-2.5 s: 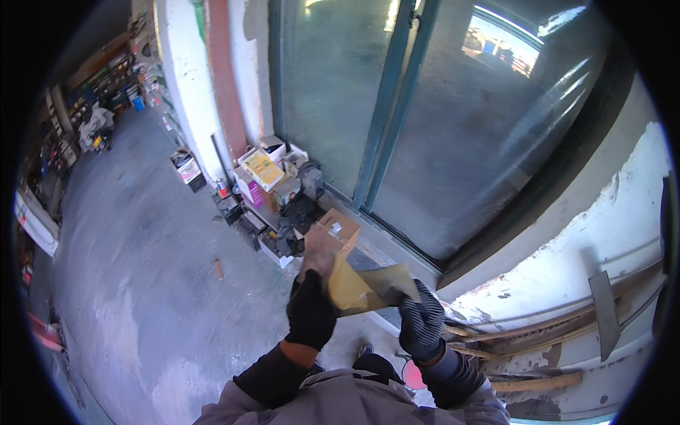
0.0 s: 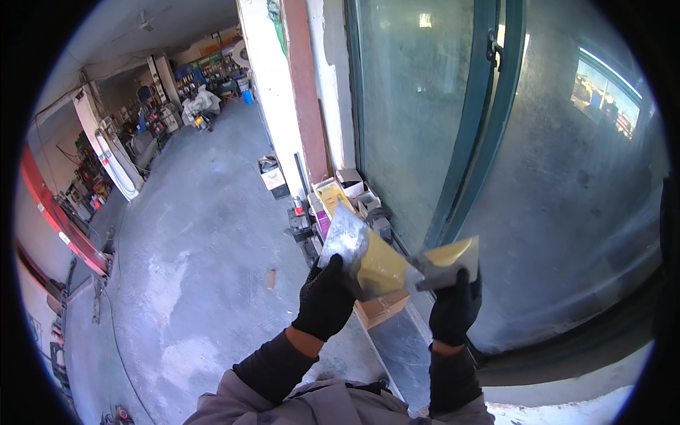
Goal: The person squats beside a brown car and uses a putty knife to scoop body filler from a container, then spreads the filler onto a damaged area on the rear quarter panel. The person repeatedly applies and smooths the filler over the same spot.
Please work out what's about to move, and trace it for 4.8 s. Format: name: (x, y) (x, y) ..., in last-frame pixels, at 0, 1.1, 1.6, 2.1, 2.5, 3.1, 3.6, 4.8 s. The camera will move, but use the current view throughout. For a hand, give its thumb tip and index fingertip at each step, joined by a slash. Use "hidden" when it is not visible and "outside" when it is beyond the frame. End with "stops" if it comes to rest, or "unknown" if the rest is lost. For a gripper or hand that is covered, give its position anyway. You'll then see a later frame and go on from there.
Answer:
wide metal scraper loaded with yellow filler: (363, 253) (414, 250) (410, 283) (440, 291) (434, 286) (445, 313) (445, 303) (423, 331)
thin rectangular metal putty scraper: (448, 263) (440, 298) (455, 326) (471, 330) (466, 333) (461, 356) (481, 323) (483, 326)
left hand: (353, 281)/(352, 268) (390, 274)/(392, 255) (394, 299)/(394, 287) (421, 298)/(423, 292) (421, 299)/(421, 287) (435, 315)/(438, 305) (425, 311)/(429, 297) (408, 335)/(408, 331)
right hand: (455, 276)/(453, 261) (454, 310)/(454, 296) (464, 323)/(460, 309) (479, 333)/(478, 319) (475, 331)/(476, 327) (462, 315)/(459, 313) (486, 327)/(488, 318) (503, 324)/(495, 324)

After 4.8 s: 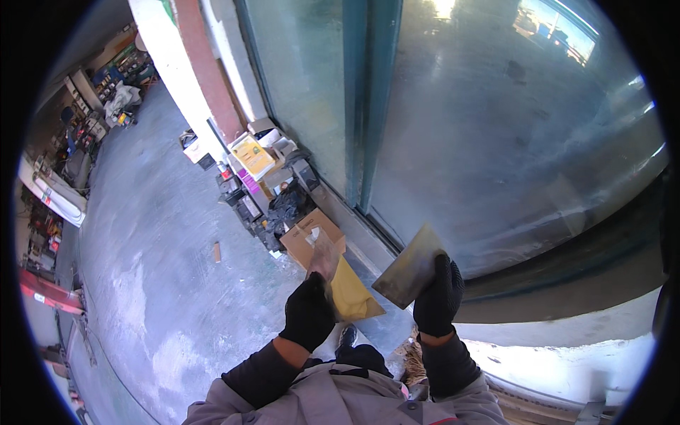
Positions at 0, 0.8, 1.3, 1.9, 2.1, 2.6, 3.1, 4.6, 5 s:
wide metal scraper loaded with yellow filler: (342, 280) (266, 392) (251, 394) (254, 326) (245, 323) (171, 368) outside hidden hidden
thin rectangular metal putty scraper: (410, 267) (292, 400) (280, 389) (295, 309) (269, 303) (197, 341) (155, 413) hidden hidden
left hand: (324, 288)/(325, 283) (252, 396)/(251, 387) (243, 407)/(235, 391) (242, 342)/(238, 331) (234, 341)/(233, 334) (167, 380)/(167, 378) outside unknown
right hand: (436, 263)/(427, 263) (269, 386)/(274, 398) (254, 383)/(253, 384) (294, 299)/(291, 298) (271, 291)/(270, 295) (192, 331)/(200, 336) (146, 405)/(150, 407) unknown

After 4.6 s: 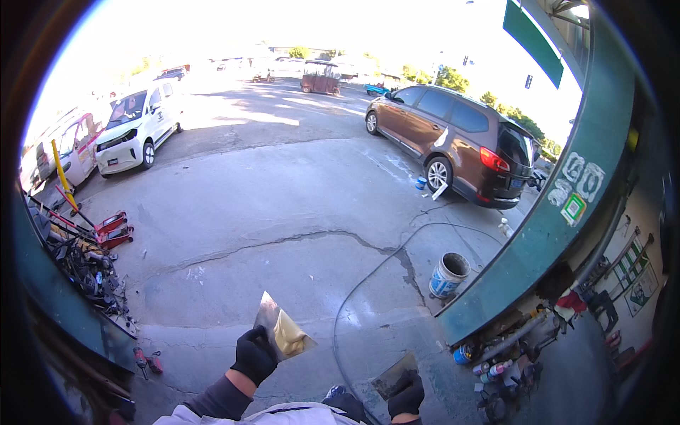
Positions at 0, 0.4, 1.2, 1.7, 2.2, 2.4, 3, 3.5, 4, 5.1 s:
wide metal scraper loaded with yellow filler: (280, 329) (311, 266) (340, 184) (364, 158) (399, 148) (407, 150) (418, 145) (423, 137) (409, 128) (399, 127)
thin rectangular metal putty scraper: (394, 376) (388, 274) (362, 200) (380, 165) (411, 149) (417, 151) (424, 147) (428, 134) (412, 128) (400, 126)
left hand: (262, 328)/(269, 326) (291, 269)/(293, 272) (328, 184)/(330, 186) (355, 157)/(356, 157) (392, 145)/(394, 145) (402, 145)/(405, 147) (414, 142)/(415, 143) (419, 134)/(420, 135) (406, 125)/(407, 126) (395, 126)/(396, 126)
right hand: (414, 373)/(407, 380) (404, 272)/(397, 266) (367, 200)/(364, 202) (383, 161)/(381, 162) (415, 149)/(413, 151) (421, 151)/(419, 153) (424, 147)/(423, 148) (430, 136)/(428, 136) (435, 141)/(435, 141) (425, 135)/(429, 136)

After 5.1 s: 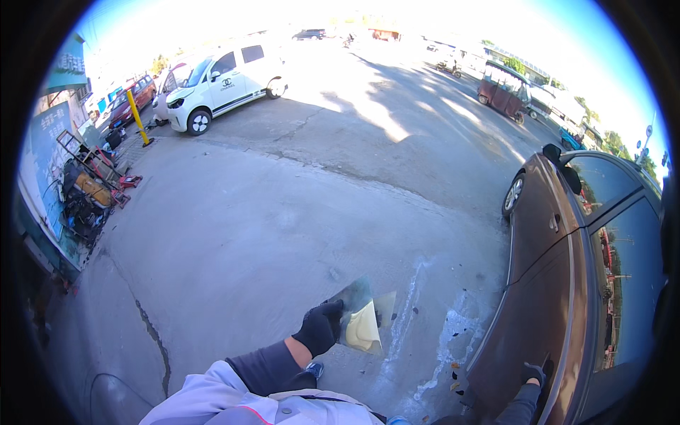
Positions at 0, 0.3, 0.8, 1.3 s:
wide metal scraper loaded with yellow filler: (358, 319) (357, 287) (346, 282) (340, 269)
thin rectangular metal putty scraper: (381, 313) (376, 282) (363, 280) (360, 266)
brown car's rear side door: (558, 319) (557, 325) (555, 312) (534, 240)
left hand: (337, 302)/(338, 304) (343, 275)/(351, 276) (334, 269)/(345, 270) (327, 259)/(340, 261)
right hand: (522, 362)/(532, 367) (428, 375)/(438, 371) (457, 348)/(464, 361) (400, 271)/(408, 271)

